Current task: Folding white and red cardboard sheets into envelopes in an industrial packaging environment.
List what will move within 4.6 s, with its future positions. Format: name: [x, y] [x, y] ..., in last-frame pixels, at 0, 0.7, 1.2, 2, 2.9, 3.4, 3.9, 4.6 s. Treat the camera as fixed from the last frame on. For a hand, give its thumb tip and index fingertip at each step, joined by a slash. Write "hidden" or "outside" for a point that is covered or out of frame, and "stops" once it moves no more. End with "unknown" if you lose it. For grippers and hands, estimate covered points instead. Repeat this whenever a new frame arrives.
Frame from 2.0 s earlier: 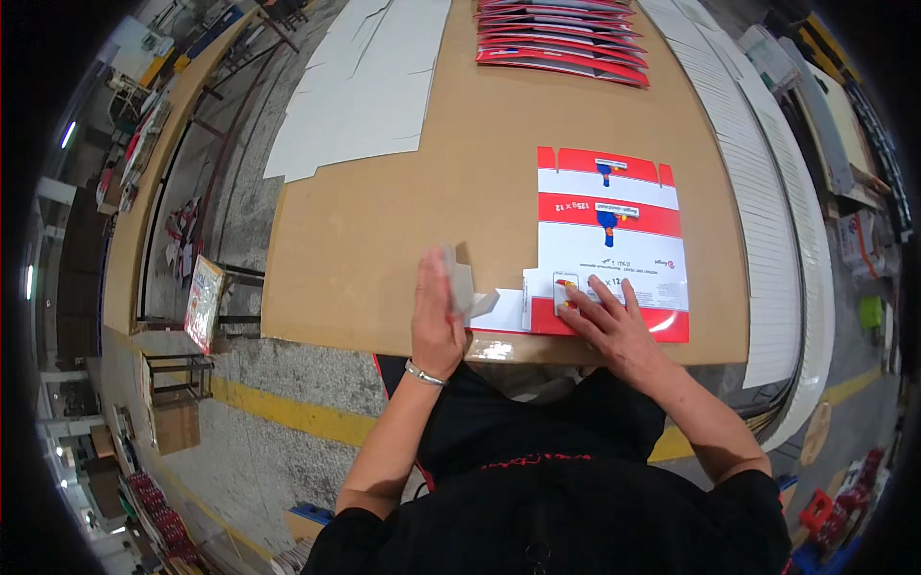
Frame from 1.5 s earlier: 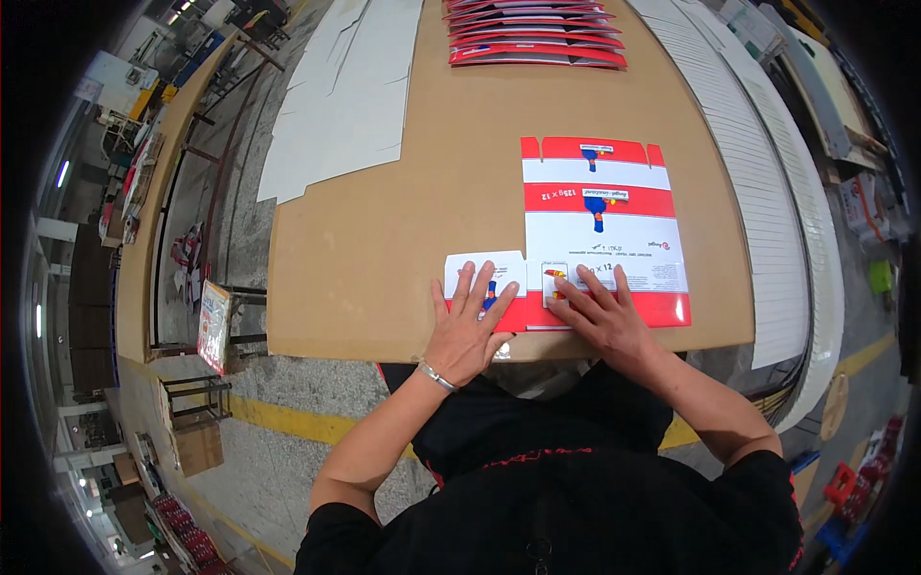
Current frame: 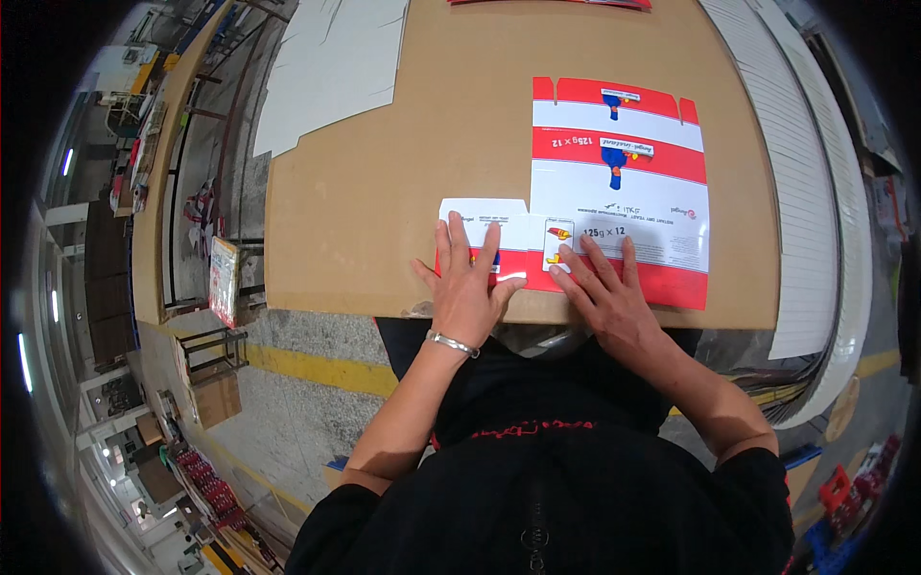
red and white cardboard sheet: [593, 213] [578, 60] [549, 1] stops
red and white cardboard sheet: [331, 69] [331, 69] [344, 98] [361, 93] [539, 231] [547, 211] [558, 205] [561, 228]
left hand: [518, 283]/[492, 227] [400, 141]/[365, 114] [280, 158]/[259, 171] [356, 164]/[312, 138] [490, 273]/[487, 246] [552, 253]/[543, 240] [580, 258]/[563, 204] [633, 350]/[618, 261]
right hand: [584, 306]/[557, 271] [588, 120]/[547, 79] [550, 21]/[531, 3] [430, 205]/[392, 161] [719, 299]/[706, 273] [696, 251]/[729, 218] [750, 243]/[809, 229] [663, 254]/[663, 219]

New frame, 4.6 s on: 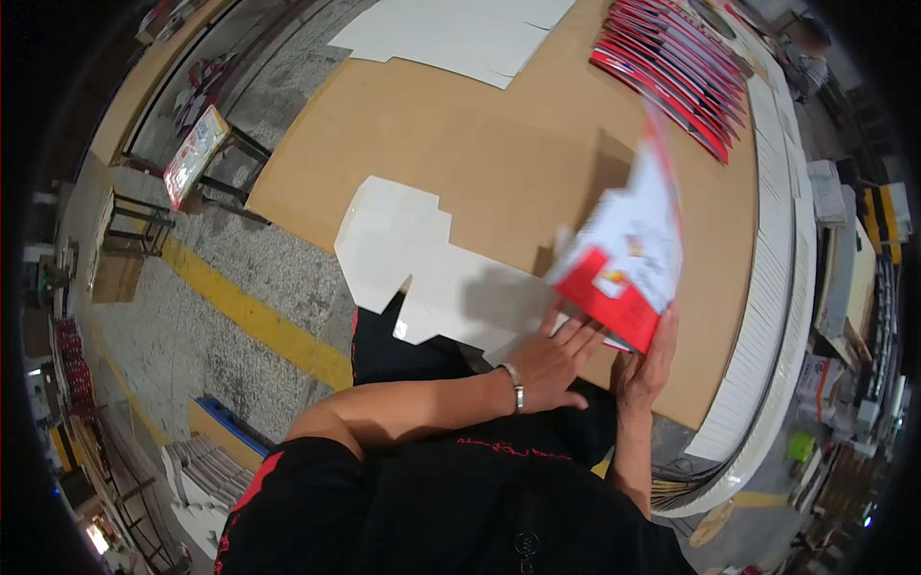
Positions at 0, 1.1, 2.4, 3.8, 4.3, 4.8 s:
red and white cardboard sheet: [590, 280] [596, 263] [612, 267] [618, 258] [652, 144] [639, 102]
left hand: [585, 404]/[605, 326] [501, 322]/[504, 249] [492, 301]/[522, 252] [550, 183]/[539, 124] [377, 70]/[339, 57] [333, 61]/[294, 67]
right hand: [645, 336]/[662, 310] [561, 344]/[579, 289] [576, 338]/[564, 292] [590, 333]/[576, 288] [633, 176]/[638, 145] [635, 116]/[627, 87]

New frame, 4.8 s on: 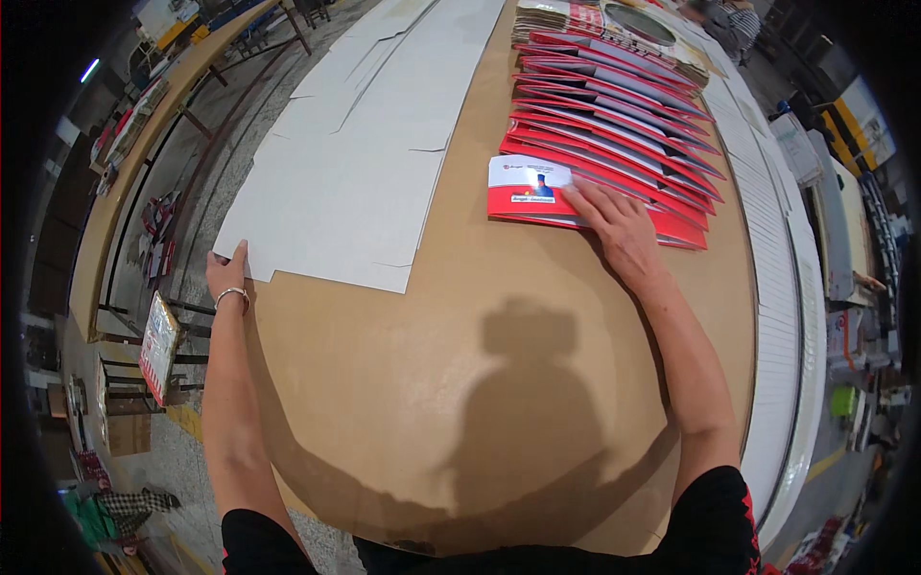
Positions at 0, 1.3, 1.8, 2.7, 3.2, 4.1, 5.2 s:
red and white cardboard sheet: [593, 208] [623, 166] stops
red and white cardboard sheet: [334, 216] [333, 257] [467, 479] [530, 450] [543, 454] [549, 448] [559, 500]
left hand: [246, 241]/[214, 250] [251, 307]/[242, 293] [389, 468]/[343, 432] [522, 507]/[526, 480] [536, 478]/[538, 442] [486, 556]/[490, 510] [377, 530]/[391, 510]
right hand: [591, 225]/[573, 193] [508, 291]/[522, 212] [601, 510]/[581, 504] [643, 481]/[683, 449] [704, 489]/[746, 461] [647, 483]/[648, 463] [542, 536]/[549, 494]

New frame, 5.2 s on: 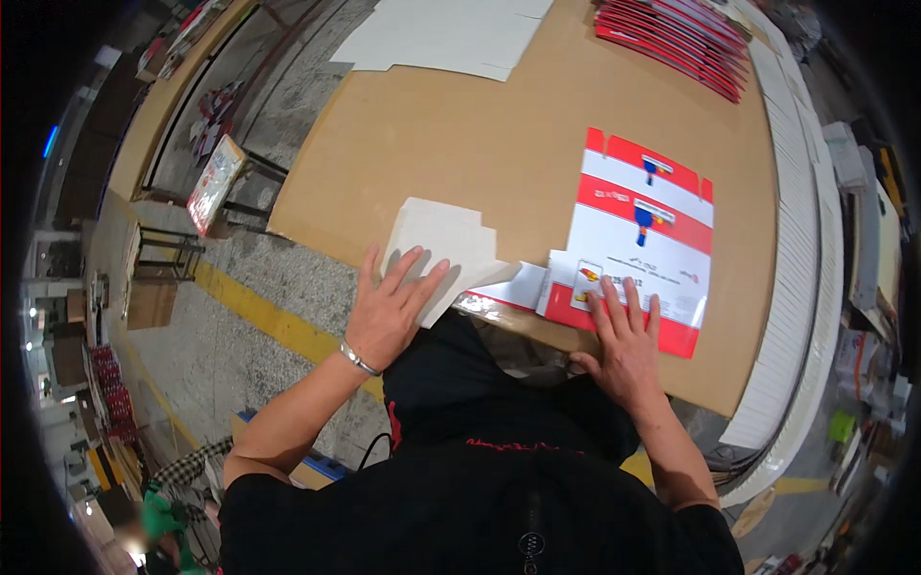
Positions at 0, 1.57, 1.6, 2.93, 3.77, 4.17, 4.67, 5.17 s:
red and white cardboard sheet: [612, 259] [620, 254] [620, 254] [673, 116] [670, 69] stops
red and white cardboard sheet: [439, 34] [439, 34] [439, 34] [439, 34] [468, 41] [532, 105] [567, 227] [579, 232]
left hand: [416, 308]/[445, 263] [520, 300]/[540, 252] [519, 300]/[540, 252] [383, 77]/[348, 71] [372, 75]/[365, 67] [515, 188]/[472, 118] [493, 255]/[495, 240] [570, 270]/[572, 249]
right hand: [575, 357]/[592, 296] [593, 336]/[579, 295] [593, 337]/[579, 295] [653, 134]/[641, 99] [607, 98]/[614, 54] [589, 187]/[580, 170] [695, 330]/[696, 312] [677, 303]/[706, 284]

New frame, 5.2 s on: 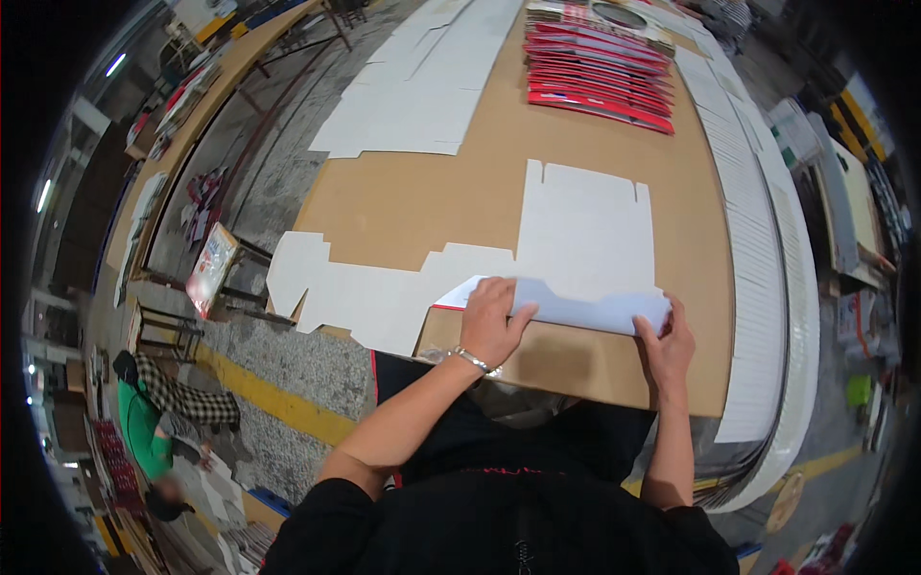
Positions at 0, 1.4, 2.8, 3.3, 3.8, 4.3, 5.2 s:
red and white cardboard sheet: [535, 280] [531, 280] [544, 288] [572, 288] [578, 291] [579, 293] [600, 305]
left hand: [529, 316]/[528, 297] [478, 402]/[481, 351] [399, 324]/[371, 278] [441, 295]/[430, 257] [491, 341]/[499, 294] [493, 338]/[500, 295] [469, 333]/[480, 298]
right hand: [640, 323]/[665, 298] [629, 312]/[617, 282] unknown

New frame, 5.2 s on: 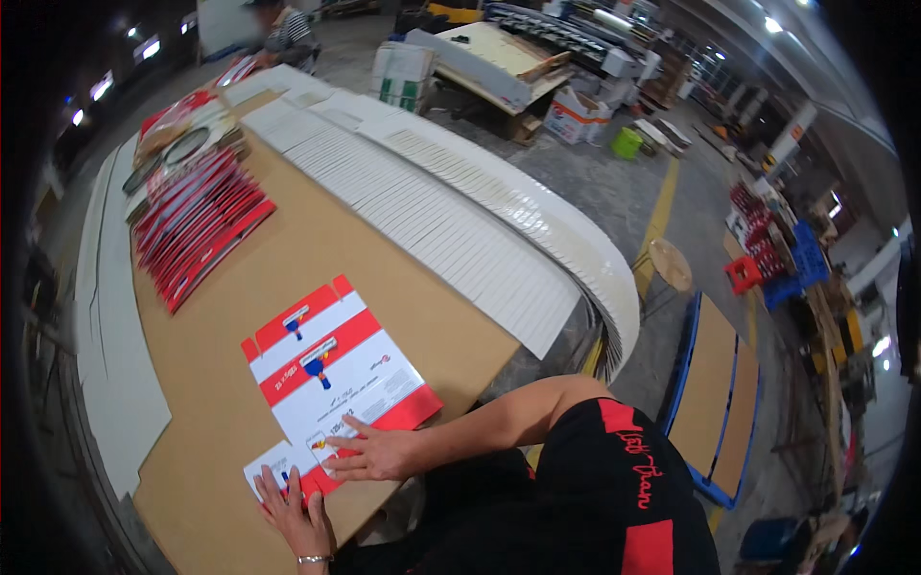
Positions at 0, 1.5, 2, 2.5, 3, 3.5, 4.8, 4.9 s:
red and white cardboard sheet: [334, 395] [314, 377] [344, 375] [331, 389] [328, 388] [311, 376] [241, 249] [233, 256]
left hand: [313, 498]/[290, 471] [201, 504]/[176, 507] outside [320, 516]/[272, 496] [332, 504]/[298, 479] [326, 540]/[289, 526] [145, 517]/[144, 517] [131, 497]/[125, 502]
right hand: [367, 480]/[333, 476] [359, 459]/[329, 461] [386, 440]/[353, 441] [383, 434]/[341, 444] [385, 442]/[339, 448] [363, 415]/[318, 424] [246, 252]/[237, 220] [262, 270]/[249, 238]

